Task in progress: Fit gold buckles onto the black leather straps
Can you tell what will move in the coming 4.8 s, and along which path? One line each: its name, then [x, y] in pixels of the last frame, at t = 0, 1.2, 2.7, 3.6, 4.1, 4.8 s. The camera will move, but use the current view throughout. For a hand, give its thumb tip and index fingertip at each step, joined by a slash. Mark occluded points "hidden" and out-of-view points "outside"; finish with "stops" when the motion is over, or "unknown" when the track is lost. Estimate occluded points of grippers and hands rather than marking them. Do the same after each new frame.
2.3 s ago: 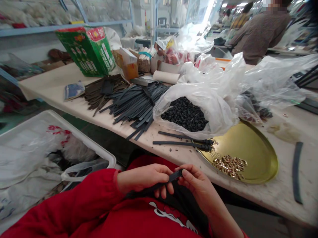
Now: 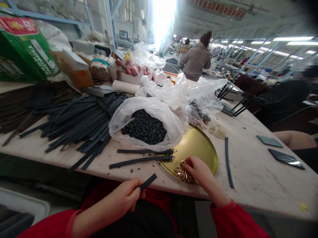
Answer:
black leather strap: [145, 184] [141, 184] [138, 189] [144, 199] [145, 202] [139, 161]
gold buckle: [183, 163] [147, 188] [141, 203] [137, 201] [137, 205] hidden
left hand: [141, 189]/[142, 197] [144, 191]/[144, 193] [138, 201]/[141, 204] [138, 209]/[137, 208] [139, 209]/[136, 212] [135, 167]/[137, 169]
right hand: [187, 165]/[186, 165] [144, 191]/[142, 187] [136, 212]/[136, 193] [139, 205]/[139, 203] [141, 205]/[142, 207] [151, 140]/[150, 142]

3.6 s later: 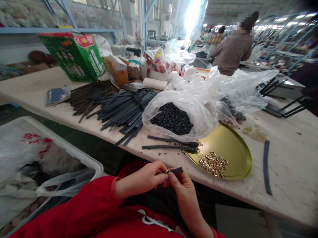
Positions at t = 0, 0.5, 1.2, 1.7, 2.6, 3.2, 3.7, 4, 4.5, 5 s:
black leather strap: [174, 171] [174, 174] [169, 143] [168, 135] [169, 158] [173, 160] [165, 167] [163, 170] [161, 175] [163, 192]
gold buckle: [167, 171] [167, 175] hidden hidden [163, 158] [163, 157] [172, 166] [172, 169] [177, 173] hidden
small black keeper loop: hidden hidden [180, 125] [175, 127] [175, 157] [170, 160] [168, 167] [168, 172] [168, 175] hidden
left hand: [169, 176]/[168, 177] [169, 177]/[166, 180] [166, 146]/[167, 149] [165, 135]/[164, 139] [171, 159]/[171, 164] [168, 162]/[169, 158] [170, 168]/[165, 167] [168, 171]/[166, 172] [165, 180]/[172, 178] [161, 194]/[171, 188]
right hand: [170, 173]/[169, 173] [171, 174]/[171, 177] [179, 128]/[178, 130] [174, 126]/[175, 126] [176, 156]/[176, 156] [180, 157]/[173, 160] [170, 171]/[172, 168] [169, 175]/[173, 172] [172, 172]/[174, 170] [167, 190]/[167, 193]

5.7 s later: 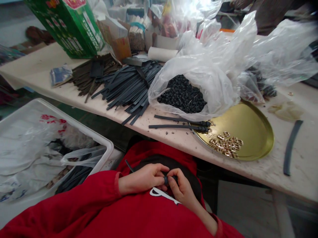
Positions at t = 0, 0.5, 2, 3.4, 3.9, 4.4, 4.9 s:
black leather strap: [164, 178] [164, 178] [168, 179] [175, 127] [179, 126] stops
black leather strap: hidden hidden hidden hidden [137, 113] [153, 132] [148, 131]
left hand: [165, 181]/[170, 173] [164, 182]/[162, 191] [167, 182]/[161, 186] [146, 99]/[142, 98] [140, 98]/[139, 100] [155, 127]/[157, 125] [161, 115]/[166, 116]
right hand: [170, 176]/[168, 178] [171, 177]/[167, 177] [171, 181]/[169, 181] [194, 131]/[195, 125] [180, 142]/[179, 138] [152, 155]/[156, 164] [186, 110]/[183, 110]

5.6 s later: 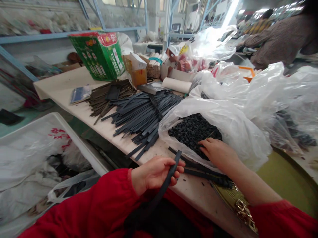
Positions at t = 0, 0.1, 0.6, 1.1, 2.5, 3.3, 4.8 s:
black leather strap: [166, 182] [166, 185] [162, 199] [182, 185] [165, 214] [159, 203] [167, 222]
small black keeper loop: hidden hidden [206, 141] [193, 182] [213, 186] [189, 202] [219, 208]
left hand: [176, 165]/[184, 166] [175, 166]/[184, 166] [175, 173]/[183, 172] [181, 192]/[186, 194] [142, 232]/[160, 220] [158, 209]/[163, 197] outside/[139, 204]
right hand: [202, 148]/[200, 146] [203, 148]/[201, 146] [207, 143]/[203, 137] [193, 186]/[193, 179] [213, 186]/[215, 181] [188, 201]/[188, 193] [219, 210]/[218, 196]

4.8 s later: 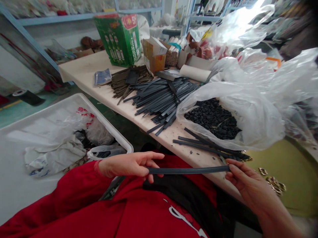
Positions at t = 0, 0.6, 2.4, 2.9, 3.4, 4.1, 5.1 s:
black leather strap: [186, 171] [187, 171] [160, 117] hidden hidden hidden hidden
small black keeper loop: [229, 168] [232, 170] hidden hidden [205, 171] hidden [206, 168]
black leather strap: hidden hidden hidden [168, 123] [165, 120] [176, 209] [191, 158]
left hand: [149, 177]/[165, 157] [151, 174]/[163, 157] [154, 119]/[158, 112] [177, 112]/[173, 110] [158, 127]/[160, 130] [179, 227]/[172, 223] [190, 161]/[189, 168]

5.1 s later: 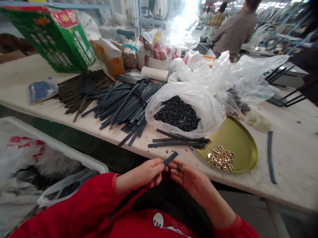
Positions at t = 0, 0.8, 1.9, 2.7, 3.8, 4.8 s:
small black keeper loop: [179, 168] [199, 179] [186, 162] [194, 164] [192, 142] hidden
black leather strap: [166, 162] [189, 182] [182, 163] [185, 167] [180, 148] [192, 162]
left hand: [166, 166]/[167, 173] [187, 186]/[184, 195] [181, 165]/[179, 172] [182, 172]/[180, 181] [178, 151]/[181, 154] [195, 164]/[189, 171]
right hand: [180, 167]/[173, 161] [204, 179]/[202, 173] [188, 163]/[187, 164] [190, 167]/[189, 164] [193, 141]/[194, 142] [226, 125]/[219, 121]

